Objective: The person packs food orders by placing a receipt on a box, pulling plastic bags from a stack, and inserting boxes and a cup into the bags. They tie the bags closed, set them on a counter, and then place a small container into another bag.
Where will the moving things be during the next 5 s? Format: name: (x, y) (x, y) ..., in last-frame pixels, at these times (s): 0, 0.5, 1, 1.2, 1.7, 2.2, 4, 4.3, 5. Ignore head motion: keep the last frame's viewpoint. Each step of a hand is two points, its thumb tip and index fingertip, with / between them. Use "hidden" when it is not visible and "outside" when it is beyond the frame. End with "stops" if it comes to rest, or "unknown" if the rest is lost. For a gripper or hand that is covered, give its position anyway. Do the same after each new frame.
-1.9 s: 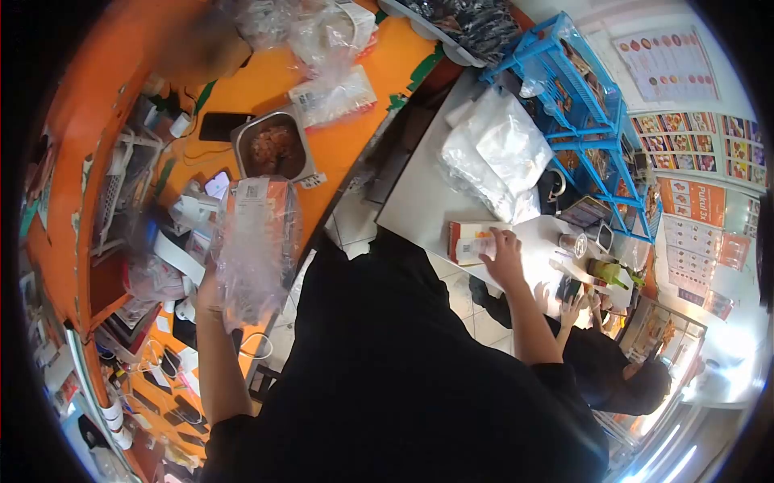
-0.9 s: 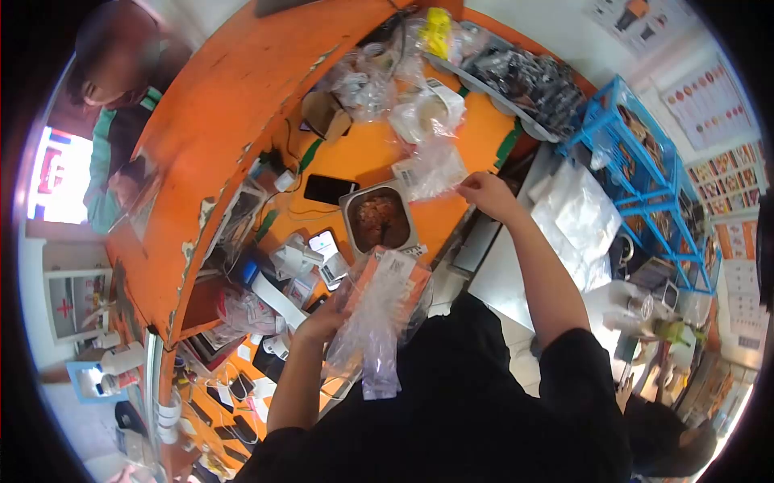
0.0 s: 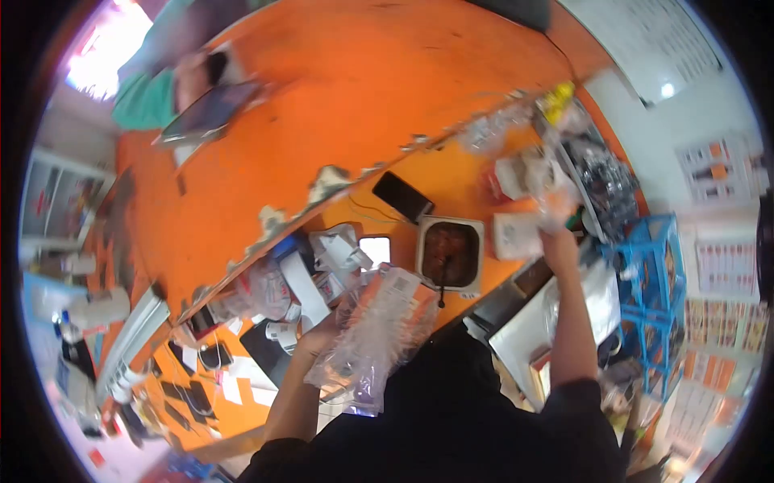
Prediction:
orange food box in a tied clear bag: (387, 320) (326, 346) (309, 341) (349, 309) (405, 286) (367, 317) (491, 92) (547, 122) (547, 122)
red and white food box in a tied clear bag: (520, 233) (548, 108) (308, 65) (308, 65) (308, 65) (308, 65) (308, 65) (308, 65) hidden
left hand: (361, 322)/(362, 282) (324, 366)/(331, 306) (330, 364)/(323, 304) (362, 351)/(331, 285) (392, 341)/(360, 250) (351, 289)/(356, 267) (380, 346)/(402, 338) (509, 337)/(510, 337) (584, 322)/(585, 314)
right hand: (541, 228)/(547, 228) (583, 32)/(581, 41) (375, 144)/(375, 115) (417, 285)/(417, 245) (458, 312)/(452, 264) (448, 261)/(431, 254) (474, 96)/(465, 89) (557, 347)/(560, 339) (584, 418)/(586, 415)

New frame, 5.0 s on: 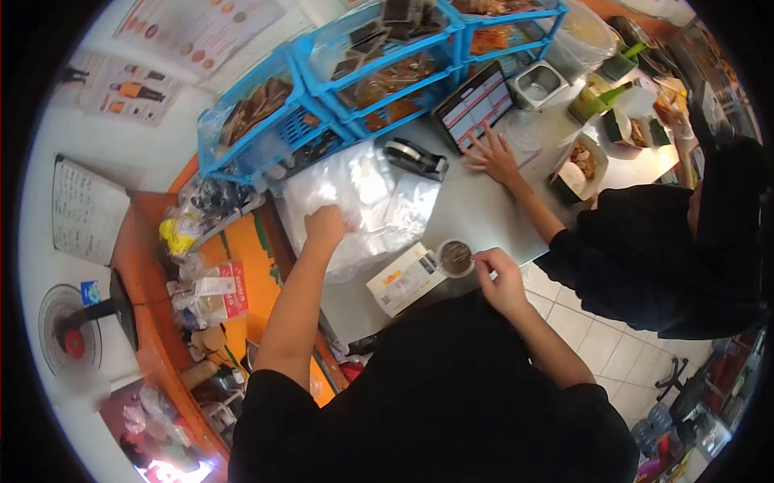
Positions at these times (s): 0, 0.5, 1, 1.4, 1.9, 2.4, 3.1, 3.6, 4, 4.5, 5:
large clear plastic bag: (345, 223) (311, 218) (328, 365) (336, 416) (344, 417) (379, 391) (358, 402) (360, 350) (352, 319) (310, 325) (223, 317)
left hand: (347, 223)/(338, 219) (243, 202)/(254, 200) (316, 401)/(303, 392) (314, 423)/(309, 400) (321, 407)/(323, 397) (367, 397)/(368, 392) (337, 418)/(349, 387) (337, 346)/(339, 346) (320, 341)/(315, 346) (276, 327)/(270, 311) (215, 339)/(221, 330)
right hand: (479, 260)/(476, 255) (429, 234)/(421, 233) (328, 367)/(327, 353) (339, 403)/(337, 395) (325, 405)/(344, 402) (375, 416)/(393, 413) (368, 385)/(381, 388) (389, 369)/(396, 351) (376, 271)/(381, 264) (336, 270)/(313, 246) (298, 377)/(301, 373)

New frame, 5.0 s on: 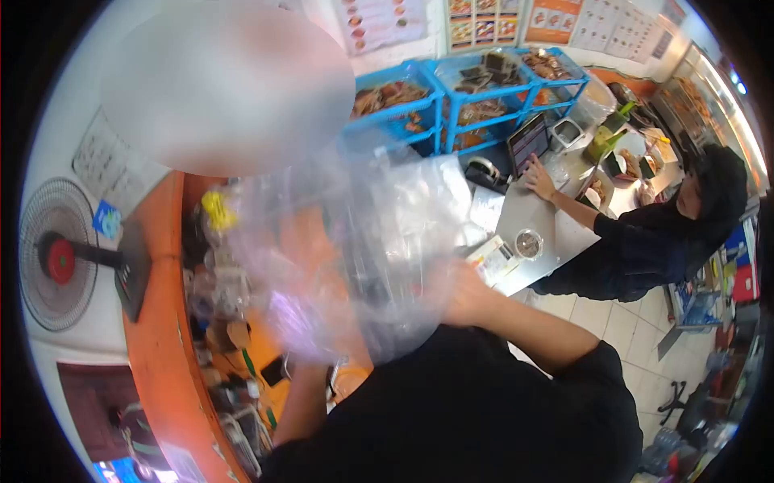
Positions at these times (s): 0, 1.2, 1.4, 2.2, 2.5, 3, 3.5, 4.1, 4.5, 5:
orange and white food box with label: (490, 261) (490, 261) (490, 261) (490, 261) (481, 267) (483, 311) (598, 264) (473, 283) (435, 285) (435, 285)
large clear plastic bag: (351, 248) (436, 299) (436, 291) (423, 292) (426, 314) (431, 306) (479, 312) (452, 283) (430, 285) (431, 284)
small clear packet with white label: hidden (364, 156) (366, 154) (409, 326) hidden hidden hidden hidden hidden hidden
left hand: (306, 289)/(316, 280) (408, 296)/(412, 301) (401, 295)/(403, 298) (402, 298)/(412, 299) (377, 310)/(382, 306) (399, 292)/(403, 296) (444, 276)/(447, 280) (427, 267)/(427, 272) (390, 266)/(386, 272) (253, 193)/(253, 188)
right hand: (450, 305)/(452, 302) (371, 132)/(369, 126) (378, 140)/(381, 137) (418, 314)/(418, 310) (485, 276)/(475, 246) (485, 318)/(480, 286) (571, 296)/(608, 226) (445, 299)/(432, 268) (475, 312)/(484, 299) (477, 272)/(480, 245)

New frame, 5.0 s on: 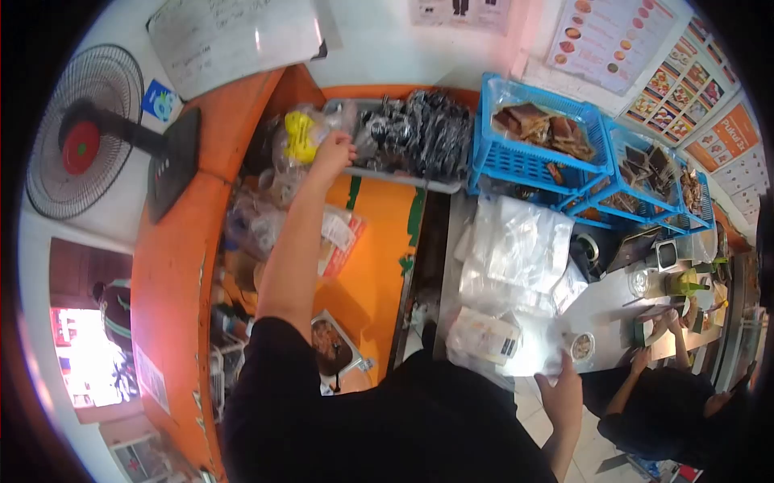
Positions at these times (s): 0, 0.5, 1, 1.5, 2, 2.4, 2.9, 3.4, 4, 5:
blue-printed pack of small plastic bags: (570, 287) (570, 287) (570, 287) (570, 287) (570, 287) (565, 289) (583, 348) (563, 386) (567, 365) (576, 295)
wrapped black straw: hidden hidden hidden (525, 386) (482, 339) stops
left hand: (354, 146)/(355, 139) (386, 100)/(381, 102) (373, 95)/(370, 98) (519, 376)/(526, 374) (525, 385)/(523, 371) (563, 306)/(565, 305) (612, 333)/(615, 330) (596, 398)/(605, 386) (615, 374)/(620, 373) (619, 391)/(624, 388)
right hand: (541, 374)/(559, 351) (528, 391)/(534, 382) (535, 386)/(540, 378) (552, 378)/(561, 366) (578, 387)/(597, 368) (572, 355)/(600, 331) (613, 354)/(630, 330) (601, 390)/(604, 380) (617, 381)/(615, 371) (618, 348)/(601, 343)

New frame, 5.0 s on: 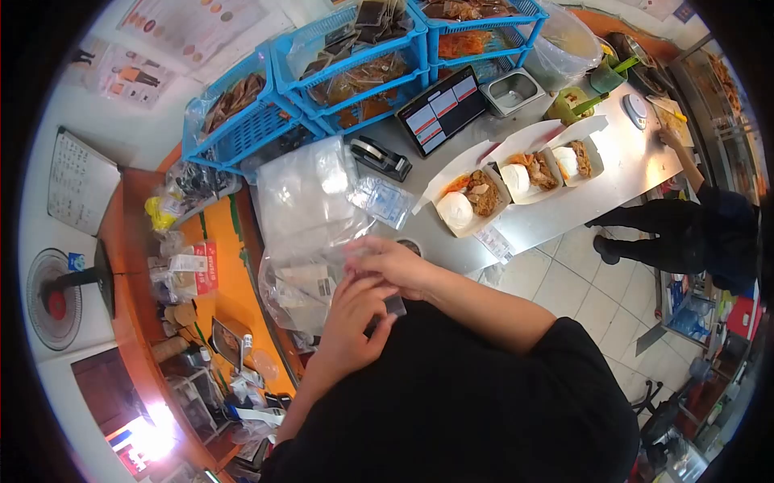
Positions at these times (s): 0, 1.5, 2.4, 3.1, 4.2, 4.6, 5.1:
sealed plastic cup of brown drink: (409, 249) (409, 249) (409, 249) (409, 249) (409, 249) (402, 252) (392, 256)
small clear plastic bag: (377, 287) (358, 349) (464, 319) (462, 299) (371, 303) (351, 290) (376, 319)
left hand: (381, 308)/(378, 303) (344, 352)/(344, 348) (434, 319)/(428, 317) (436, 294)/(429, 307) (349, 301)/(342, 302) (334, 295)/(323, 292) (350, 313)/(339, 314)
right hand: (350, 251)/(341, 252) (340, 364)/(358, 366) (488, 308)/(499, 313) (486, 280)/(496, 281) (382, 294)/(375, 283) (364, 280)/(362, 257) (403, 264)/(393, 226)

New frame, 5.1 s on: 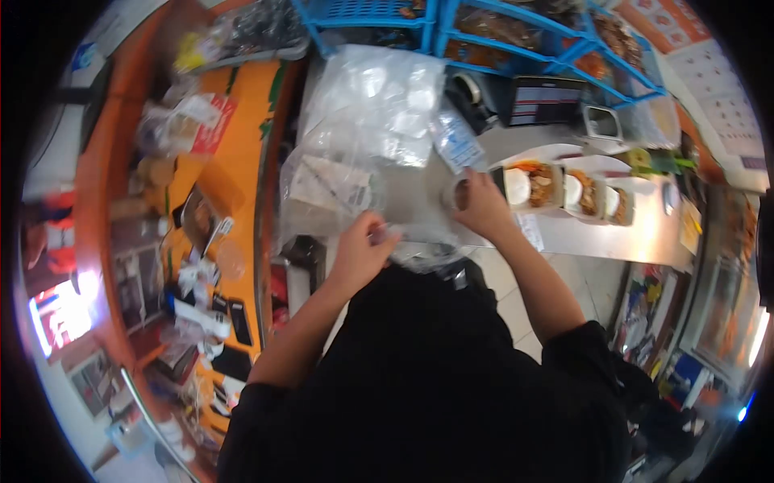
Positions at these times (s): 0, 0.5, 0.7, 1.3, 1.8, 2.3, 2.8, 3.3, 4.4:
sealed plastic cup of brown drink: (461, 196) (498, 220) (471, 218) (454, 211) (459, 213) (459, 213) (459, 213) (435, 230) (444, 189)
small clear plastic bag: (423, 251) (465, 223) (450, 218) (451, 211) (454, 214) (473, 211) (468, 211) (445, 221) (430, 190)
left hand: (396, 233)/(381, 229) (437, 208)/(431, 207) (436, 202)/(432, 201) (441, 198)/(422, 197) (449, 206)/(434, 206) (460, 201)/(453, 195) (449, 197)/(438, 193) (447, 206)/(428, 191) (423, 178)/(412, 173)
right hand: (461, 209)/(469, 168) (508, 215)/(492, 192) (462, 220)/(472, 192) (466, 216)/(484, 192) (468, 209)/(477, 214) (494, 201)/(502, 207) (494, 218)/(478, 204) (454, 231)/(449, 226) (442, 209)/(451, 171)

